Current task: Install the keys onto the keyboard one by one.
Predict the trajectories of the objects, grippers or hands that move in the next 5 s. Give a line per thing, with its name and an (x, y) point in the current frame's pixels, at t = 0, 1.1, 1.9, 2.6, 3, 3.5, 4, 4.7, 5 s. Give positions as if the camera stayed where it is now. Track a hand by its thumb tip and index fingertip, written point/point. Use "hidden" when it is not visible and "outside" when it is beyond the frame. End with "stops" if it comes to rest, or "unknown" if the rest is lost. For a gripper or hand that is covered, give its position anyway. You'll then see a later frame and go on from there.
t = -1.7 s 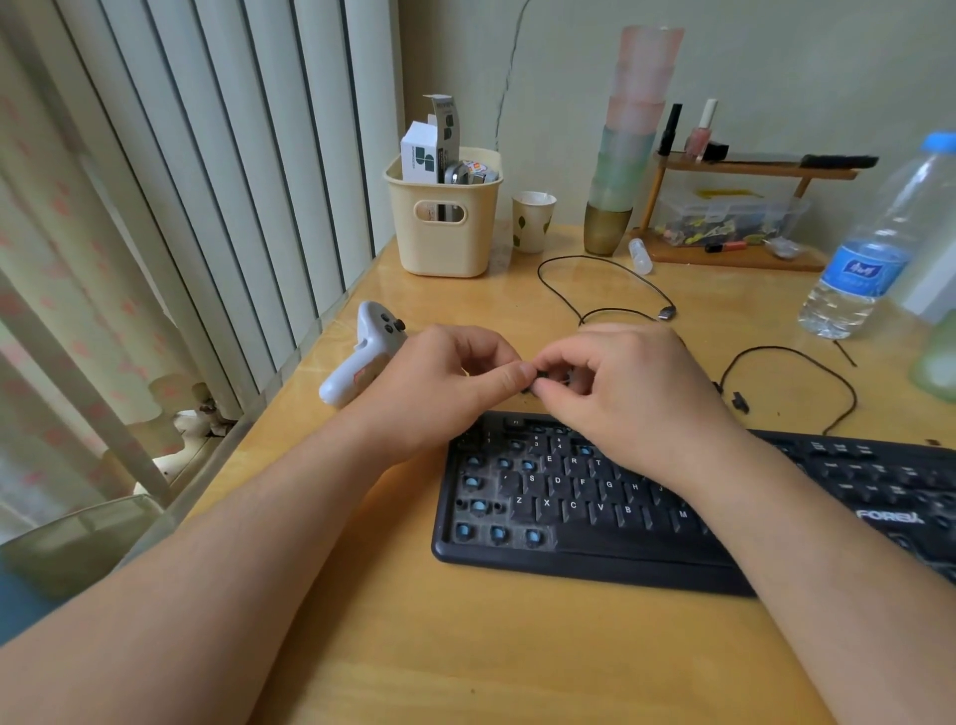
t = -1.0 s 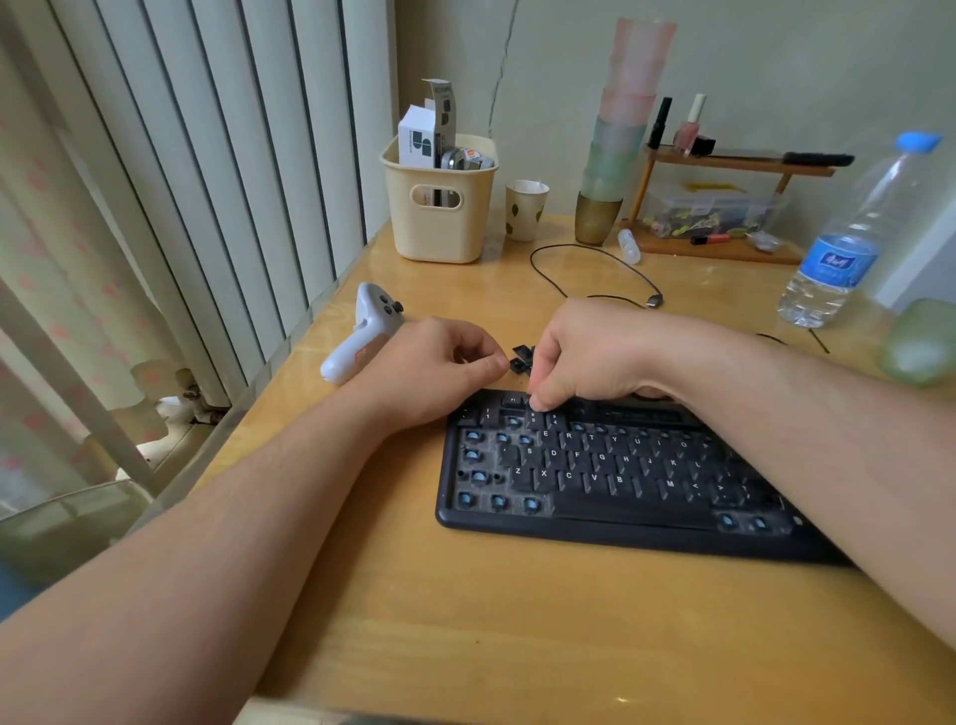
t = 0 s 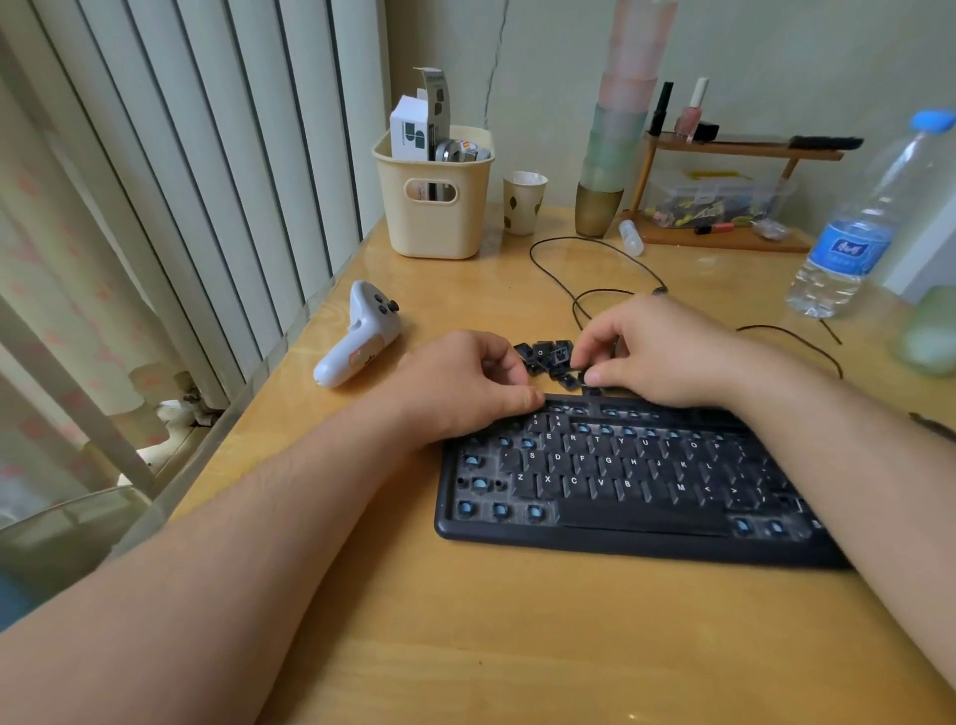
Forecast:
small black keycap: (578, 374) (566, 342) (562, 338) (562, 351) (599, 397) (613, 418) (605, 423) stops
left hand: (548, 393)/(522, 389) (570, 365)/(571, 332) (550, 347)/(561, 322) (549, 353)/(549, 307) (505, 340)/(525, 332) (495, 338)/(513, 333) (498, 340)/(515, 331) (499, 341)/(516, 333) (501, 350)/(518, 344)
right hand: (581, 378)/(574, 375) (570, 351)/(559, 336) (570, 344)/(551, 319) (554, 361)/(554, 349) (600, 412)/(609, 402) (610, 429)/(612, 417) (602, 426)/(611, 425) (611, 421)/(612, 416) (603, 421)/(626, 408)

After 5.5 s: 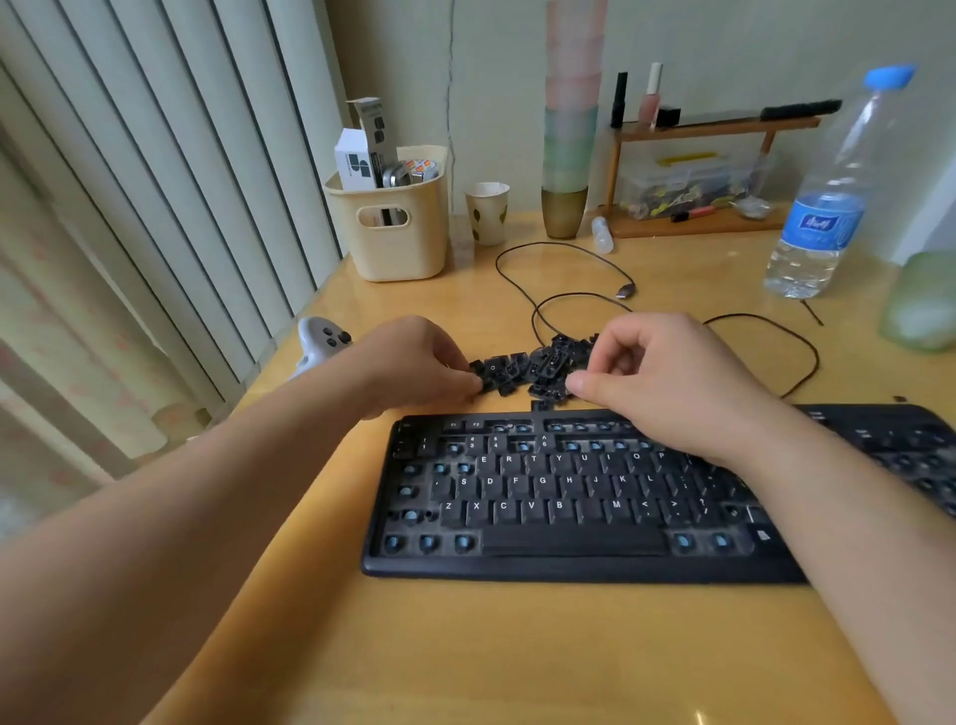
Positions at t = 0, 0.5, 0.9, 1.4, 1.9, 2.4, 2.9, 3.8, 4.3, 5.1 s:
small black keycap: (478, 369) (537, 350) (541, 354) (520, 361) (477, 358) (445, 439) stops
left hand: (483, 378)/(466, 380) (523, 346)/(539, 349) (524, 350)/(540, 347) (514, 357)/(520, 367) (449, 332)/(466, 342) (426, 360)/(449, 351) (430, 362)/(455, 352) (431, 366)/(452, 355) (436, 368)/(453, 356) (438, 371)/(455, 361)
right hand: (563, 377)/(593, 386) (535, 369)/(527, 315) (533, 376)/(524, 333) (524, 378)/(521, 344) (466, 362)/(475, 357) (434, 444)/(442, 434) (438, 443)/(451, 442) (446, 433)/(447, 451) (442, 441)/(427, 442) (431, 457)/(447, 451)

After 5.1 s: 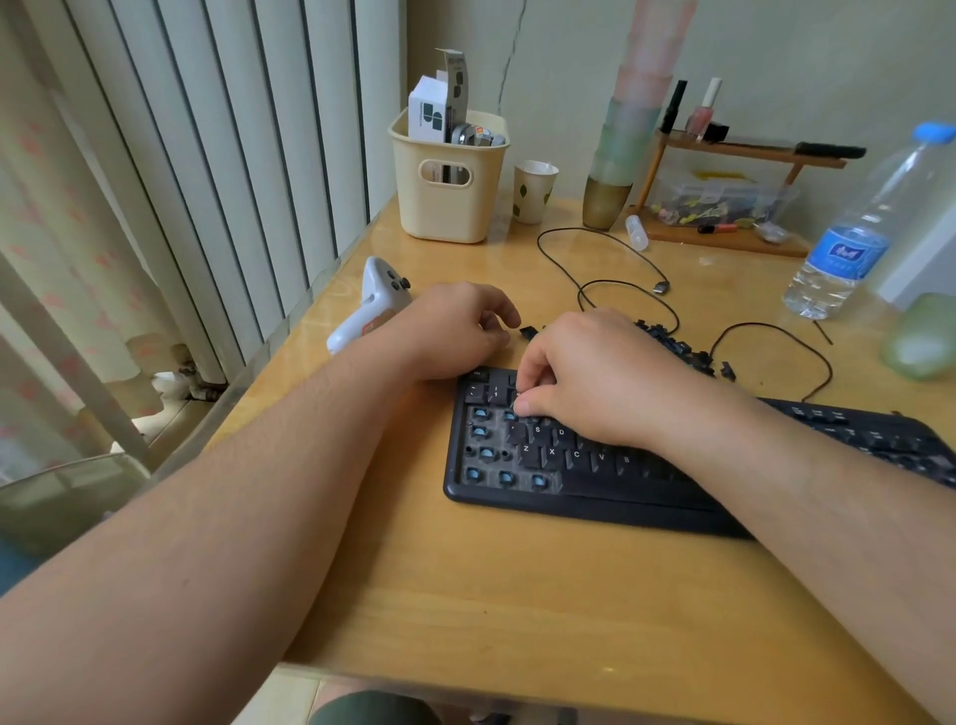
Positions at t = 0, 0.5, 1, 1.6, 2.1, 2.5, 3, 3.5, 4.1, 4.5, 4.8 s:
small black keycap: (517, 395) (544, 357) (571, 318) (540, 318) (534, 366) (515, 391) (517, 395) stops
left hand: (503, 329)/(517, 322) (499, 331)/(516, 324) (536, 299)/(528, 321) (537, 308)/(524, 335) (513, 314)/(521, 314) (510, 318)/(519, 314) (508, 323)/(519, 319) (505, 328)/(521, 324) (498, 332)/(504, 327) stops
right hand: (505, 403)/(520, 400) (518, 378)/(539, 388) (583, 316)/(584, 321) (541, 321)/(534, 295) (526, 373)/(531, 366) (502, 395)/(516, 390) (513, 386)/(518, 394) stops

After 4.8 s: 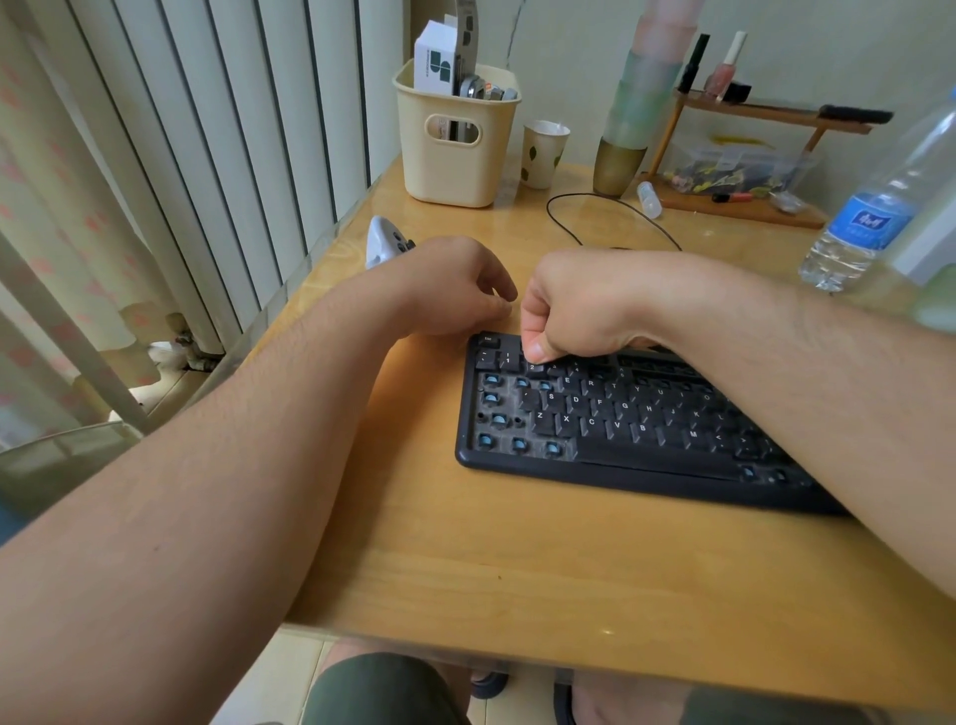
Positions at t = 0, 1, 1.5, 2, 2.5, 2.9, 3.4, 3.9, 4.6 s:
wide black Tab keycap: hidden hidden hidden (546, 300) (617, 261) (651, 254) (634, 282) (552, 340) (495, 369)
left hand: (507, 298)/(515, 291) (507, 303)/(513, 295) (515, 299)/(525, 293) (542, 303)/(558, 286) (607, 246)/(618, 266) (632, 252)/(655, 264) (620, 284)/(633, 284) (475, 299)/(492, 293) (471, 349)/(469, 357)
right hand: (524, 354)/(530, 355) (526, 357)/(536, 346) (521, 358)/(552, 350) (639, 290)/(649, 286) (641, 285)/(655, 224) (653, 275)/(660, 228) (642, 287)/(636, 263) (541, 342)/(545, 338) (485, 369)/(492, 374)

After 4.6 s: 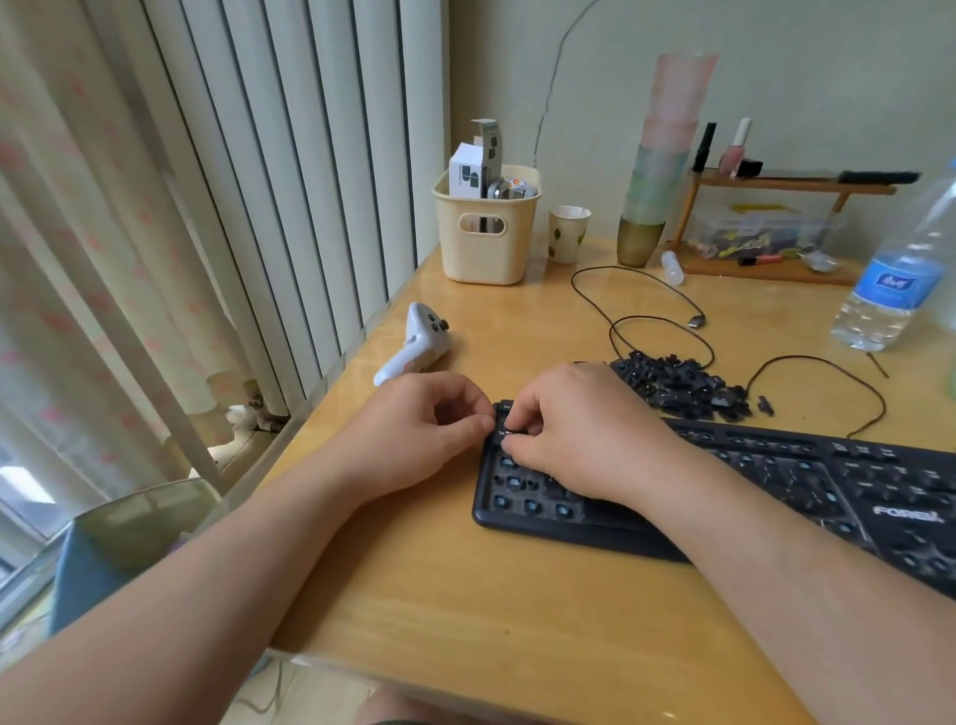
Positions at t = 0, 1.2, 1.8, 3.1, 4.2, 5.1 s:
small black keycap: hidden hidden (625, 385) (597, 347) (568, 363) (613, 436)
left hand: (489, 417)/(488, 424) (494, 407)/(486, 418) (519, 428)/(496, 411) (599, 366)/(600, 324) (577, 381)/(543, 362) (551, 334)/(544, 342)
right hand: (501, 435)/(507, 440) (552, 422)/(513, 410) (634, 382)/(609, 374) (606, 342)/(572, 352) (552, 381)/(566, 369) (604, 438)/(618, 434)

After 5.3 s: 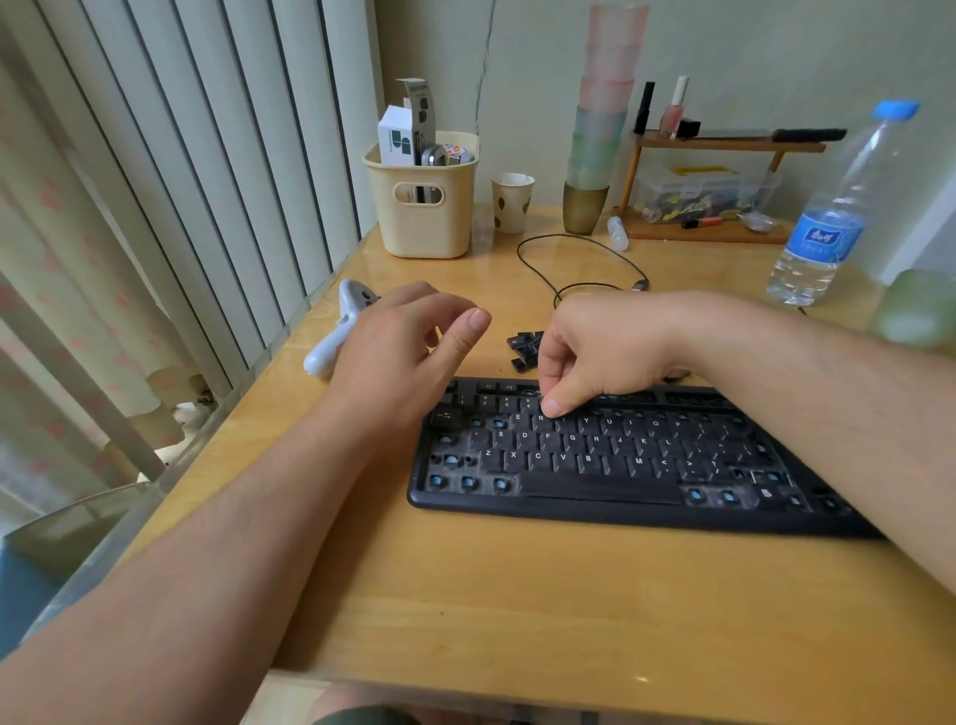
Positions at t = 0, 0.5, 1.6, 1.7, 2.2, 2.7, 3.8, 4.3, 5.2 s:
small black keycap: hidden hidden hidden hidden (527, 351) (518, 322) (514, 332) (559, 377) (555, 391)
left hand: (483, 304)/(480, 317) (473, 343)/(486, 327) (466, 341)/(479, 328) (467, 342)/(479, 330) (470, 342)/(479, 335) (509, 335)/(507, 307) (513, 342)/(506, 331) (482, 319)/(487, 322) (481, 322)/(484, 329)
right hand: (539, 412)/(551, 405) (547, 401)/(555, 401) (549, 390)/(569, 384) (548, 410)/(570, 398) (513, 369)/(502, 356) (530, 334)/(508, 319) (515, 331)/(513, 325) (558, 373)/(560, 377) (553, 393)/(555, 390)

